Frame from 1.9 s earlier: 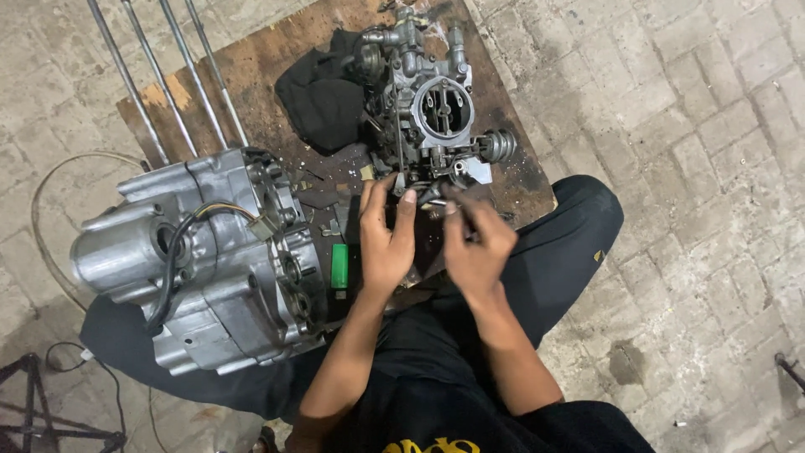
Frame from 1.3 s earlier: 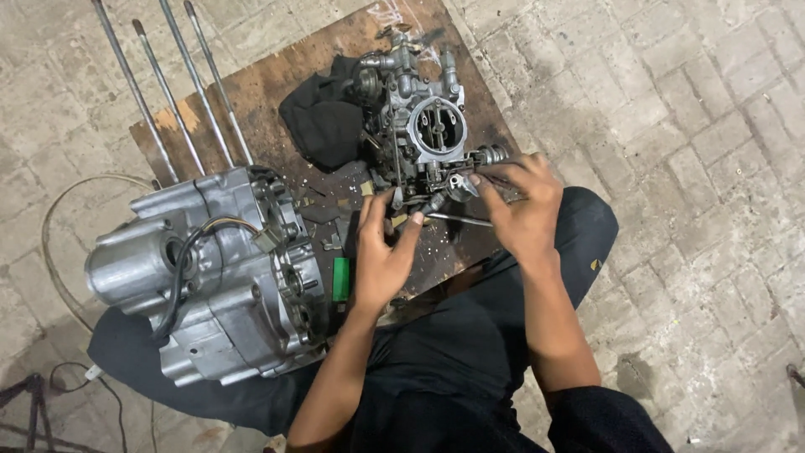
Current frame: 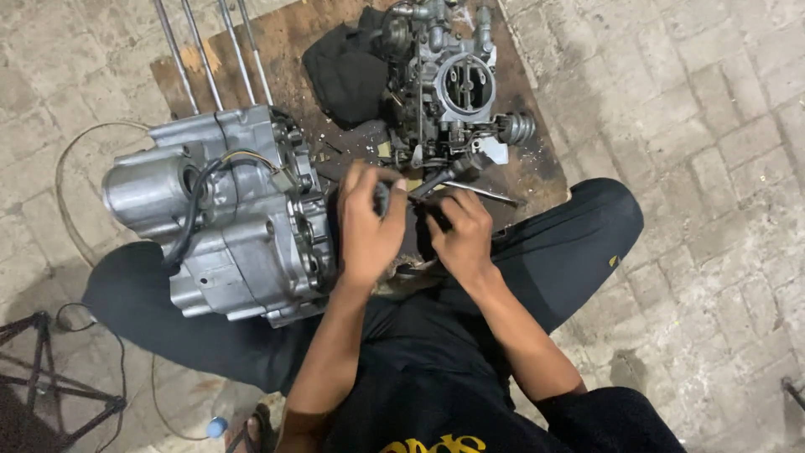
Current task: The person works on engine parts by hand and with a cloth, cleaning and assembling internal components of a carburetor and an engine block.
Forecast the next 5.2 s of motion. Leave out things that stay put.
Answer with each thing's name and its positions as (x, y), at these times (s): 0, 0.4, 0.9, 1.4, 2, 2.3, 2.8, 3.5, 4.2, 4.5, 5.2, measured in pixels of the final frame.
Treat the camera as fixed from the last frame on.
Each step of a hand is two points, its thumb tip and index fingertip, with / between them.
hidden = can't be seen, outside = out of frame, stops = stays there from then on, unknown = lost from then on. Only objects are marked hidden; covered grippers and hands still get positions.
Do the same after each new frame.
dark-handled cleaning brush: (443, 177) (443, 177) (443, 177) (438, 241) (455, 230) (450, 243) (402, 273) (411, 435) stops
small metal screw: hidden hidden hidden hidden hidden hidden hidden (615, 283) (445, 313) (443, 315) (452, 306)
left hand: (397, 183)/(399, 181) (414, 210)/(403, 201) (425, 236)/(410, 238) (406, 370)/(394, 353) (285, 312)/(236, 294) (279, 315)/(239, 299) (288, 333)/(252, 299) (400, 362)/(378, 335) (444, 318)/(446, 311) (444, 321)/(448, 308) (449, 310)/(451, 301)
right hand: (431, 214)/(433, 211) (454, 211)/(458, 226) (437, 231)/(452, 220) (422, 255)/(418, 245) (454, 211)/(452, 216) (439, 220)/(439, 221) (435, 253)/(390, 222) (608, 288)/(612, 282) (444, 313)/(443, 307) (442, 318)/(437, 309) (452, 309)/(449, 309)

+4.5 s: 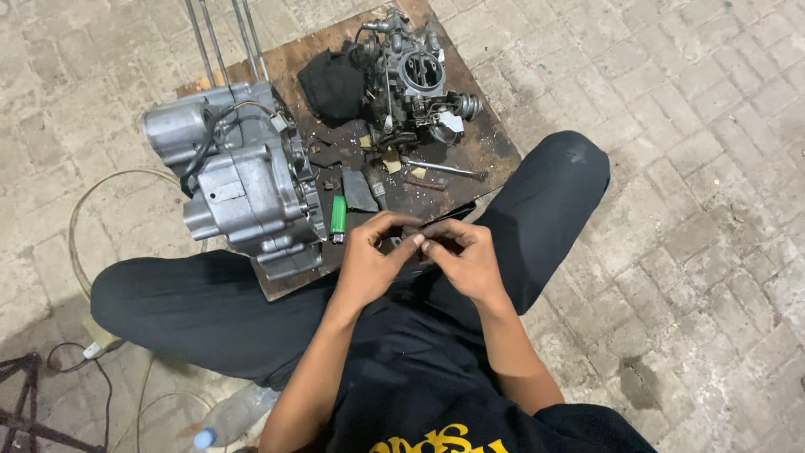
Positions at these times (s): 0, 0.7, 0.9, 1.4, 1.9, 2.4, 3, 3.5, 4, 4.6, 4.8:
metal carburetor: (411, 82) (411, 82) (411, 82) (411, 82) (410, 87) (405, 100) (394, 100) stops
small metal screw: (421, 234) (429, 228) (426, 230) (435, 195) (423, 212) (411, 151) (387, 150) (395, 156) stops
left hand: (421, 234)/(424, 222) (426, 230)/(426, 219) (427, 235)/(426, 222) (405, 183)/(389, 160) (392, 155)/(389, 145) (406, 171)/(399, 171) (389, 184)/(391, 178) (386, 193)/(394, 176) (382, 187)/(389, 177) (383, 189)/(387, 173) (383, 178)/(386, 181)
right hand: (421, 241)/(416, 235) (430, 233)/(427, 234) (427, 233)/(425, 234) (431, 198)/(430, 201) (423, 209)/(426, 208) (411, 153)/(411, 143) (393, 153)/(389, 147) (395, 159)/(394, 153) stops

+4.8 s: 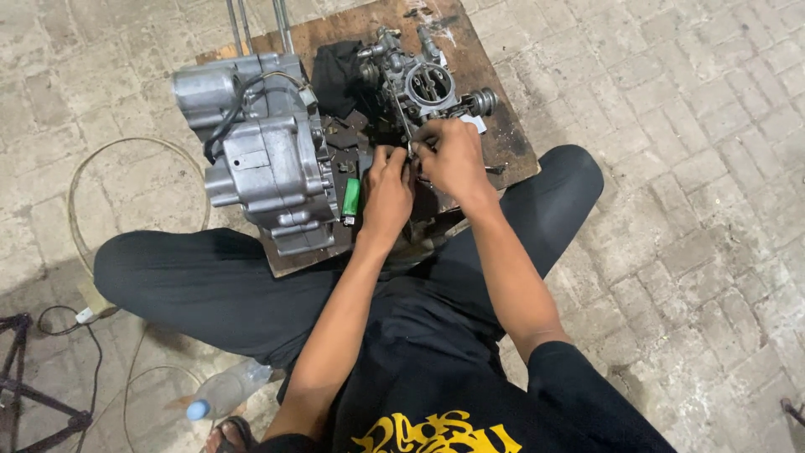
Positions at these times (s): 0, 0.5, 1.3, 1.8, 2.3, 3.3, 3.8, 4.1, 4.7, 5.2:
metal carburetor: (420, 88) (413, 92) (435, 63) (471, 26) (445, 44) (429, 34) (414, 43) (412, 38) (402, 16) (409, 35)
dark-handled cleaning brush: (407, 223) (407, 223) (407, 223) (407, 223) (407, 223) (407, 223) (407, 223) (422, 188) (464, 85) (450, 29)
left hand: (403, 162)/(407, 165) (411, 170)/(410, 166) (451, 118)/(415, 111) (453, 57)/(395, 66) (439, 62)/(392, 52) (428, 104)/(405, 51) (423, 125)/(400, 65) (429, 128)/(400, 66) (406, 88)/(400, 61) (436, 127)/(399, 66)
right hand: (415, 146)/(413, 141) (438, 169)/(437, 164) (479, 36)/(478, 30) (481, 67)/(478, 78) (446, 107)/(461, 106) (466, 168)/(465, 154) (429, 202)/(442, 195) (417, 213)/(421, 200) (539, 113)/(474, 103) (450, 49)/(460, 64)

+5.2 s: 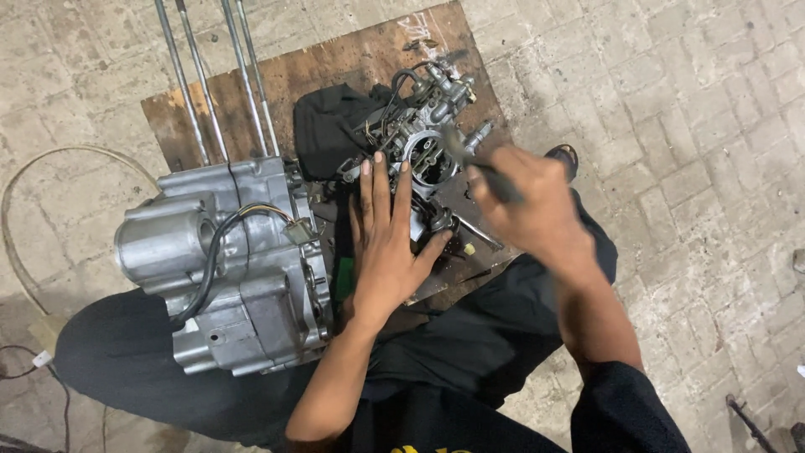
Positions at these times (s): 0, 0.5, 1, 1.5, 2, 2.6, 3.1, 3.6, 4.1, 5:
dark-handled cleaning brush: (482, 170) (469, 137) (464, 126) (473, 137) (533, 197) (478, 223) (476, 234) stops
thin brown sandpaper roll: (447, 254) (447, 254) (447, 254) (447, 254) (447, 254) hidden hidden (463, 142) hidden hidden
left hand: (449, 232)/(407, 163) (449, 234)/(406, 164) (455, 231)/(404, 163) (453, 230)/(404, 164) (430, 218)/(413, 173) stops
right hand: (474, 168)/(485, 181) (468, 151)/(476, 160) (454, 127)/(463, 153) (460, 132)/(466, 145) (516, 202)/(514, 185) (462, 255)/(471, 226) (456, 264)/(461, 253) (477, 145)/(472, 141) (442, 133)/(455, 146) (447, 131)/(463, 144)

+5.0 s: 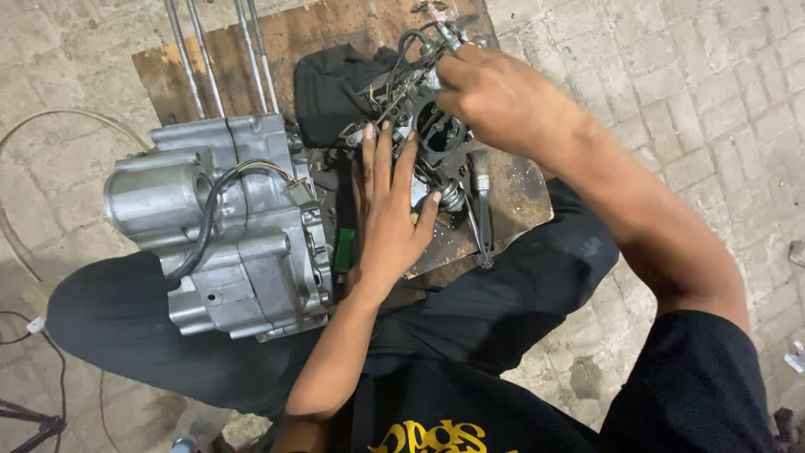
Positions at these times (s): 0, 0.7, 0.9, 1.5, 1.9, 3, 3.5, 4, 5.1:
right hand: (457, 93)/(473, 107) (471, 90)/(467, 108) (470, 90)/(466, 98) (460, 103)/(461, 119) (447, 111)/(456, 117) (455, 97)/(451, 114) (458, 118)/(461, 121) (464, 113)/(466, 131) (459, 112)/(474, 118)

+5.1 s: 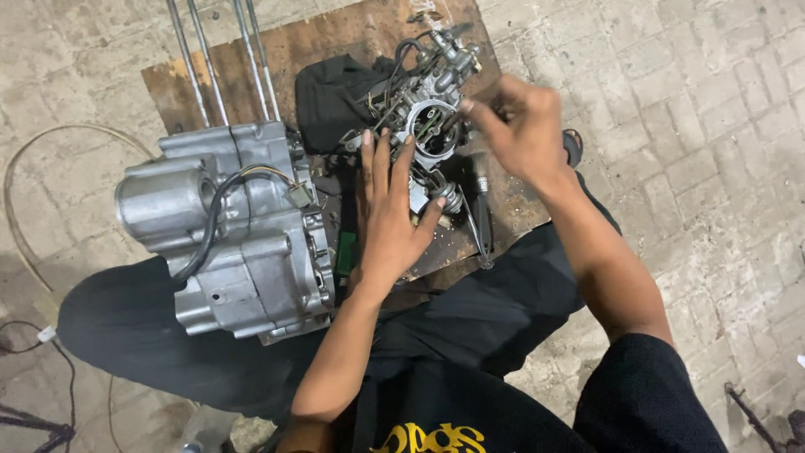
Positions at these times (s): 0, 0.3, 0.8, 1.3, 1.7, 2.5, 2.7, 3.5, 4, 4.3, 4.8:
metal carburetor: (429, 122) (427, 122) (430, 123) (432, 125) (429, 125) (430, 122) (429, 123) (433, 129) (441, 169) (434, 176) (429, 142)
dark-handled cleaning brush: (483, 204) (483, 204) (483, 204) (483, 204) (483, 204) (483, 204) (483, 204) (483, 204) (489, 204) (498, 196) (508, 131)
thin brown sandpaper roll: (458, 116) (454, 120) (457, 125) (446, 131) (457, 125) (459, 121) (458, 122) (502, 169) (459, 241) hidden hidden
left hand: (441, 202)/(413, 141) (440, 201)/(412, 140) (441, 202)/(414, 141) (441, 203)/(414, 141) (440, 205)/(413, 142) (442, 202)/(413, 139) (441, 203)/(412, 141) (442, 213)/(415, 148) (445, 266)/(441, 265) (443, 213)/(424, 181) (462, 192)/(398, 140)
right hand: (453, 119)/(467, 124) (453, 118)/(469, 122) (459, 126)/(465, 122) (455, 124)/(465, 124) (462, 114)/(469, 121) (463, 116)/(472, 120) (454, 127)/(468, 128) (517, 177)/(520, 174) (478, 223)/(490, 205) (490, 215)/(505, 184) (520, 130)/(514, 130)

